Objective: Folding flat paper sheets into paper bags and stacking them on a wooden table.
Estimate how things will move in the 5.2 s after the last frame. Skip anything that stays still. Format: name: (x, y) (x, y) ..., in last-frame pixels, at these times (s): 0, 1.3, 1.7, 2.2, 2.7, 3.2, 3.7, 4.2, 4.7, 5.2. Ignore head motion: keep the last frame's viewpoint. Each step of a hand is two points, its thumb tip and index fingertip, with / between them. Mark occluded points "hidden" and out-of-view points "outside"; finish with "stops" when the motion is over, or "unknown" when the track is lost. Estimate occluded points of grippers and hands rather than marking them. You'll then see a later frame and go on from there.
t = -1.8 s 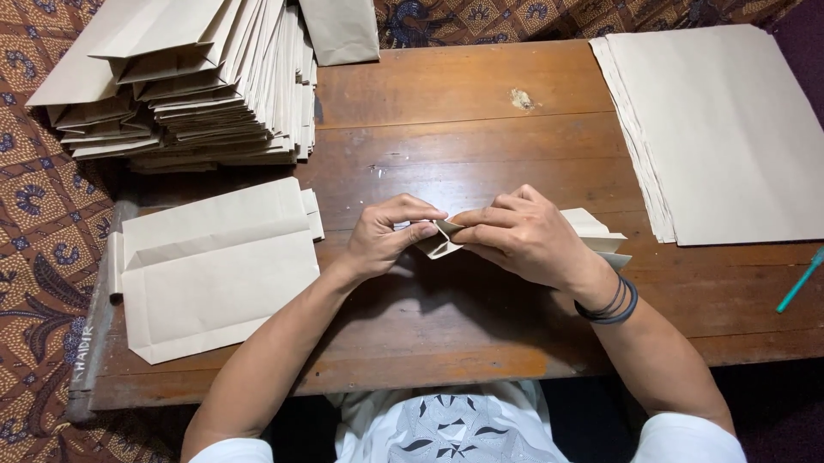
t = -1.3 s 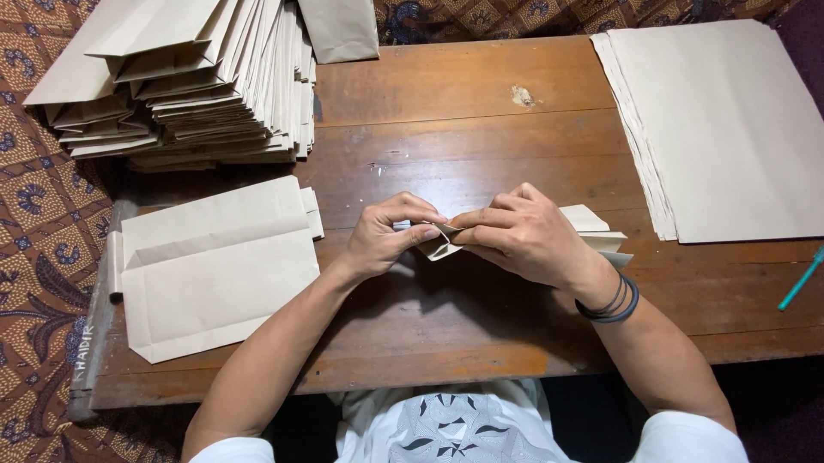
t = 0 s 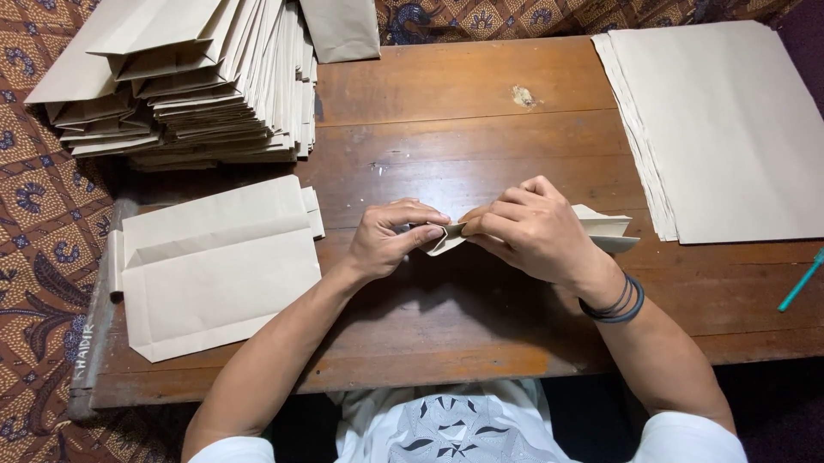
left hand: (443, 232)/(445, 219) (448, 236)/(440, 228) (450, 234)/(443, 222) (453, 237)/(429, 194) (451, 236)/(439, 213) (455, 242)/(447, 233) (456, 244)/(445, 239) (455, 240)/(448, 235) (449, 229)/(446, 226) (433, 215)/(423, 184)
right hand: (473, 226)/(471, 229) (475, 216)/(476, 219) (475, 216)/(472, 217) (476, 221)/(472, 219) (470, 223)/(470, 221) (473, 223)/(471, 224) (474, 229)/(471, 225) (474, 226)/(473, 222) (481, 218)/(481, 213) (472, 211)/(475, 186)

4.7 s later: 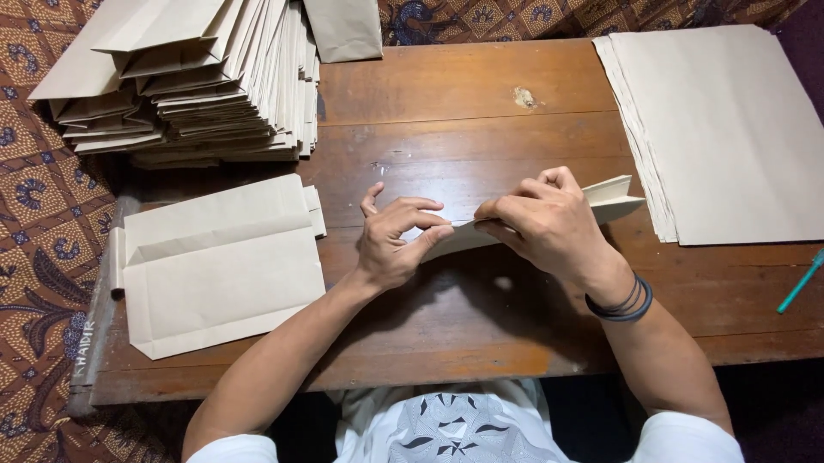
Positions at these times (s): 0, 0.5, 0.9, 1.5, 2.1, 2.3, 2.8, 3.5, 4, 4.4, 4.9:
folded beige paper bag: (525, 223) (517, 224) (491, 191) (532, 216) (543, 230) (537, 227) (542, 237) (538, 240) stops
left hand: (451, 228)/(447, 225) (435, 214)/(425, 183) (410, 192)/(399, 180) (445, 224)/(456, 213) (449, 240)/(458, 239) (455, 247)/(460, 243) (454, 238)/(453, 233) (457, 239)/(453, 226) (448, 235)/(444, 221) (444, 228)/(447, 205) (444, 229)/(447, 218)
right hand: (483, 217)/(483, 212) (474, 210)/(477, 186) (454, 226)/(450, 214) (499, 204)/(494, 204) (485, 220)/(484, 218) (482, 219)/(481, 221) (479, 219)/(477, 223) (476, 217)/(471, 220) (479, 214)/(475, 218) (475, 221)/(470, 227) (469, 228)/(469, 228)

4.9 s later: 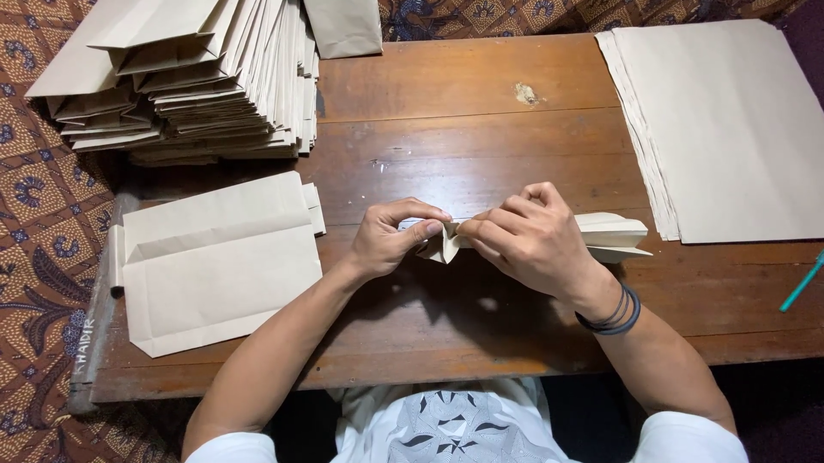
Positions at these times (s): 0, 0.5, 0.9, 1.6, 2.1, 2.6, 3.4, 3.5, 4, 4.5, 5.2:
left hand: (444, 228)/(448, 216) (442, 226)/(435, 195) (463, 244)/(449, 214) (453, 231)/(445, 217) (450, 231)/(447, 225) (450, 230)/(449, 229) (458, 239)/(440, 196) (457, 237)/(442, 199) (453, 231)/(441, 207) (455, 234)/(451, 231) (456, 234)/(452, 231)

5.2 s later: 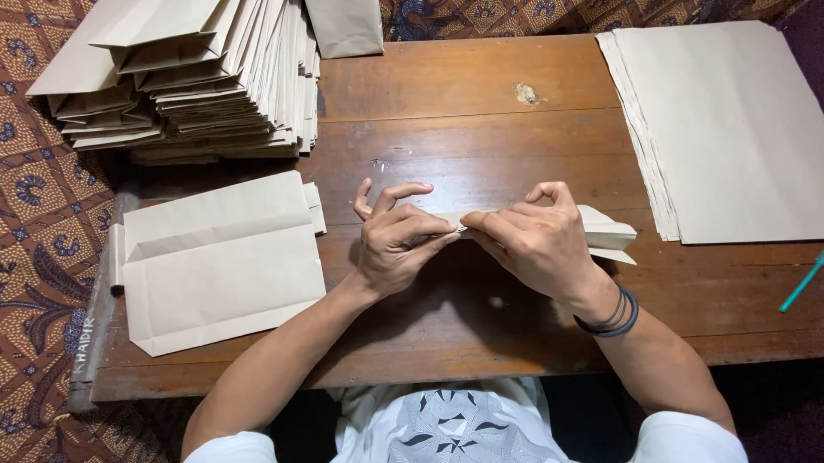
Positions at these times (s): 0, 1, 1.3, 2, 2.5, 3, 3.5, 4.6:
folded beige paper bag: (525, 231) (533, 218) (533, 208) (519, 215) (481, 206) (479, 200) (473, 201) (468, 200)
left hand: (457, 233)/(452, 230) (442, 225)/(441, 196) (429, 211)/(433, 200) (453, 225)/(445, 203) (405, 185)/(387, 205) (412, 190)/(405, 152) (442, 222)/(431, 182) (410, 199)/(376, 170)
right hand: (472, 220)/(469, 220) (495, 204)/(492, 200) (514, 189)/(515, 180) (493, 204)/(490, 203) (540, 202)/(545, 186) (545, 188)/(540, 166) (486, 189)/(487, 155) (495, 215)/(507, 172)

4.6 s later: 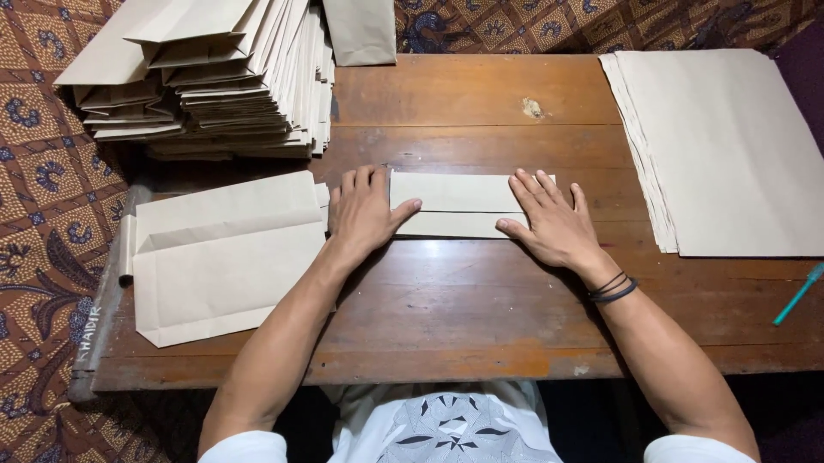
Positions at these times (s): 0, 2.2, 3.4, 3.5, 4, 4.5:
folded beige paper bag: (474, 206) outside (238, 4) (241, 5) (237, 16) (244, 15)
left hand: (418, 202)/(385, 174) outside unknown
right hand: (499, 221)/(511, 181) (558, 175)/(556, 166) (544, 189)/(542, 176) (543, 189)/(542, 179) (536, 194)/(535, 185) (530, 199)/(529, 192)

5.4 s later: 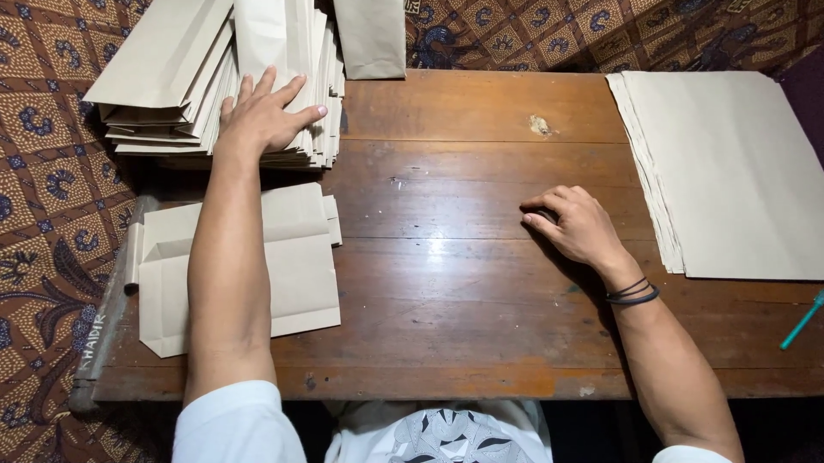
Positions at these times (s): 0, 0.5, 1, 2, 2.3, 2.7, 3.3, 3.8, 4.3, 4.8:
folded beige paper bag: (261, 36) (260, 34) (257, 32) (252, 12) (246, 3) (230, 24) stops
left hand: (323, 108)/(301, 77) (320, 108)/(301, 76) (312, 102)/(300, 70) (293, 47)/(289, 33) (281, 19)/(279, 14) (284, 46)/(285, 25) (382, 235)/(385, 222) (348, 173)/(354, 171) (247, 83)/(248, 66) (302, 186)/(294, 170)

